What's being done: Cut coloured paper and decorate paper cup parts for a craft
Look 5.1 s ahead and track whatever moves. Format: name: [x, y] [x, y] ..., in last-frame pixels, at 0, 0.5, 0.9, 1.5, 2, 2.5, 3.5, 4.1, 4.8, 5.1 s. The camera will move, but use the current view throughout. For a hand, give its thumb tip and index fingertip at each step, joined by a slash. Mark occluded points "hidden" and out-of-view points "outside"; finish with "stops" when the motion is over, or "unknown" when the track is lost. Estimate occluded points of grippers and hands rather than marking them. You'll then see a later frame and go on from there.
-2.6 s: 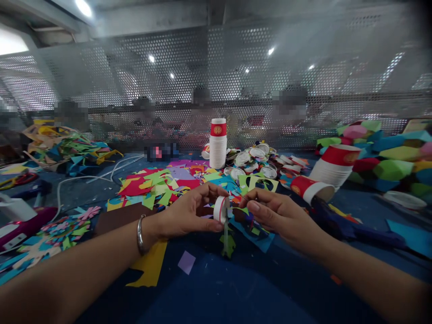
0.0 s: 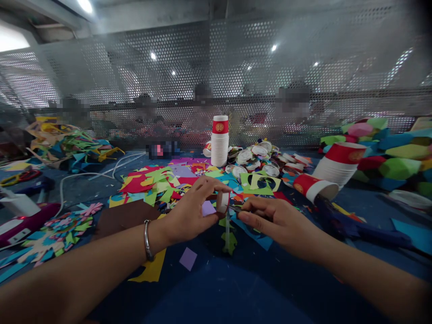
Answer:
white paper cup base: [223, 202] [223, 204] [221, 205] [227, 231] [227, 240] [229, 224] [228, 216] [229, 219] [229, 217] [226, 213]
small dark scissors: [242, 209] [242, 208] [243, 204] [244, 213] [244, 214] [247, 209] [245, 214] [245, 214] [244, 201] [244, 200]
left hand: [222, 214]/[234, 192] [221, 215]/[234, 194] [226, 200]/[230, 209] [238, 229]/[233, 235] [244, 239]/[236, 242] [238, 223]/[233, 229] [236, 221]/[233, 229] [238, 220]/[232, 229] [241, 222]/[237, 219] [238, 212]/[233, 214]
right hand: [239, 214]/[248, 225] [238, 215]/[249, 228] [238, 211]/[248, 219] [233, 224]/[240, 226] [237, 230]/[245, 234] [239, 218]/[244, 221] [239, 222]/[252, 229] [239, 220]/[257, 232] [239, 203]/[244, 216] [239, 205]/[246, 216]

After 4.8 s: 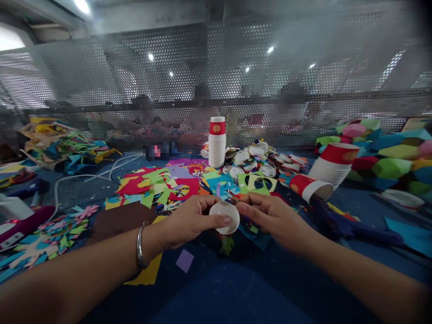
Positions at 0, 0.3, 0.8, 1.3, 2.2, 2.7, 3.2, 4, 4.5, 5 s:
white paper cup base: [225, 218] [222, 214] [224, 209] [226, 210] [219, 213] [208, 225] stops
small dark scissors: [240, 202] [240, 201] [239, 205] [241, 209] [242, 202] [248, 213] [251, 214] [250, 212] [245, 203] [248, 203]
purple paper piece: hidden hidden hidden hidden hidden [201, 207] [200, 205] [199, 188] [213, 190] [211, 188]
left hand: [237, 223]/[233, 220] [234, 213]/[229, 215] [222, 210]/[220, 220] [227, 215]/[220, 225] [222, 214]/[222, 200] [203, 193]/[206, 193] [200, 206]/[195, 195] [199, 184]/[195, 183] [213, 191]/[207, 187] [211, 188]/[207, 187]
right hand: [235, 204]/[240, 216] [235, 206]/[243, 217] [236, 211]/[241, 219] [237, 216]/[246, 226] [238, 204]/[251, 217] [244, 216]/[256, 220] [245, 218]/[254, 218] [242, 217]/[251, 216] [239, 202]/[246, 214] [242, 202]/[248, 214]

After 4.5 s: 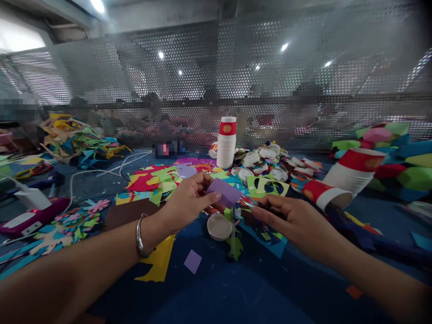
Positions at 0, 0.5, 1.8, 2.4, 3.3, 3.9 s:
purple paper piece: [223, 193] [222, 190] [237, 208] [237, 208] [240, 213] [242, 218]
left hand: [224, 194]/[217, 189] [223, 191]/[218, 189] [238, 208]/[226, 205] [239, 208]/[227, 207] [241, 213]/[231, 216] [243, 218]/[232, 219]
right hand: [251, 207]/[257, 219] [255, 207]/[259, 219] [249, 220]/[250, 224] [249, 217]/[257, 228] [247, 218]/[259, 233] [247, 219]/[244, 230]

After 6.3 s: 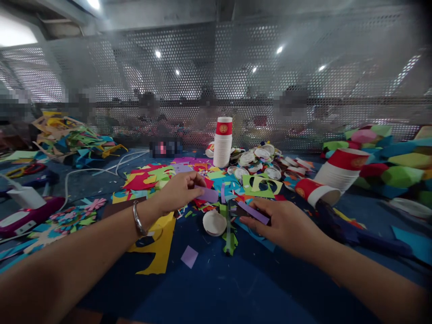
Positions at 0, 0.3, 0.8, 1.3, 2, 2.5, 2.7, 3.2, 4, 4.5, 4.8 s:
small dark scissors: [254, 212] [253, 212] [256, 211] [256, 214] [258, 208] [260, 208] [260, 208] [254, 214] [261, 193] [265, 194] [263, 195]
purple paper strip: [254, 212] [256, 210] [257, 209] [259, 212] [260, 206] [261, 207] [260, 206] [250, 198] [233, 185] [244, 200] [247, 205]
translucent pen: [228, 230] [228, 230] [228, 230] [228, 230] [236, 227] [245, 237] stops
green paper scrap: [231, 241] [231, 241] [231, 241] [231, 241] [228, 238] [215, 213] [209, 211] [209, 212] [210, 214] [210, 214] hidden
left hand: [204, 193]/[205, 189] [205, 194]/[206, 183] [205, 193]/[207, 187] [217, 211]/[229, 217] [223, 207]/[223, 204] [219, 207]/[216, 207] [210, 202]/[208, 201] [248, 214]/[251, 204] [228, 176]/[224, 174] [245, 199]/[242, 199] [247, 211]/[249, 210]
right hand: [242, 216]/[255, 219] [249, 216]/[253, 204] [255, 214]/[259, 207] [256, 217]/[258, 210] [252, 211]/[259, 207] [252, 211]/[260, 208] [253, 210]/[260, 208] [252, 217]/[254, 212] [252, 201]/[263, 205] [253, 199]/[261, 204] [254, 204]/[263, 210]

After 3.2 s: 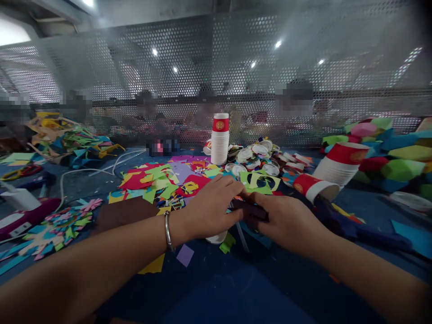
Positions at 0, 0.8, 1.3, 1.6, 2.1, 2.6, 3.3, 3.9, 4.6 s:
small dark scissors: [251, 211] [257, 189] [261, 190] [259, 192] [260, 194] [251, 196] [242, 200] stops
purple paper strip: [247, 195] [230, 183] [240, 197] [242, 202] [241, 210] [225, 198] [240, 212] [238, 216] [232, 219]
left hand: [244, 211]/[248, 201] [224, 173]/[221, 172] [241, 196]/[238, 196] [242, 208]/[245, 207] [239, 213]/[241, 205] [231, 202]/[223, 200] [251, 217]/[235, 212] [247, 224]/[231, 216] [241, 225]/[227, 216]
right hand: [249, 214]/[251, 209] [248, 198]/[260, 202] [249, 196]/[258, 201] [249, 201]/[259, 206] [248, 204]/[255, 209] [243, 198]/[247, 210] [242, 202]/[246, 217] [243, 204]/[256, 222] [243, 206]/[258, 223]

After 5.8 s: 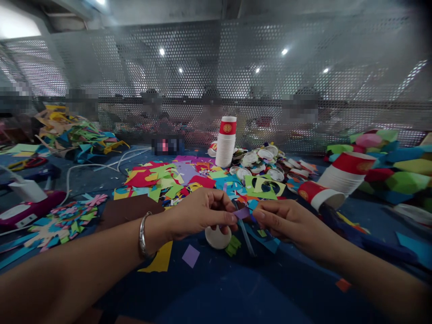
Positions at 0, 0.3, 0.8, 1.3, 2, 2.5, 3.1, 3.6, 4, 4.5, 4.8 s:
small dark scissors: [250, 205] [251, 205] [250, 203] [258, 201] [258, 202] [256, 198] [248, 202] [245, 206] stops
purple paper strip: [242, 214] [241, 209] [235, 205] [239, 201] [243, 204] [232, 195] [233, 192] [233, 192] [233, 193] [233, 195] [235, 198]
left hand: [242, 220]/[231, 215] [240, 209]/[235, 213] [246, 212]/[240, 212] [233, 186]/[234, 197] [248, 219]/[249, 204] [239, 192]/[232, 197] [242, 204]/[232, 201] [240, 206]/[225, 192] [243, 206]/[226, 191] [240, 201]/[229, 190] [237, 195]/[232, 195]
right hand: [253, 210]/[269, 229] [252, 207]/[269, 229] [246, 209]/[254, 220] [246, 209]/[253, 218] [249, 212]/[244, 214] [248, 207]/[250, 217] [248, 206]/[246, 222] [246, 209]/[255, 227] [247, 211]/[260, 228] stops

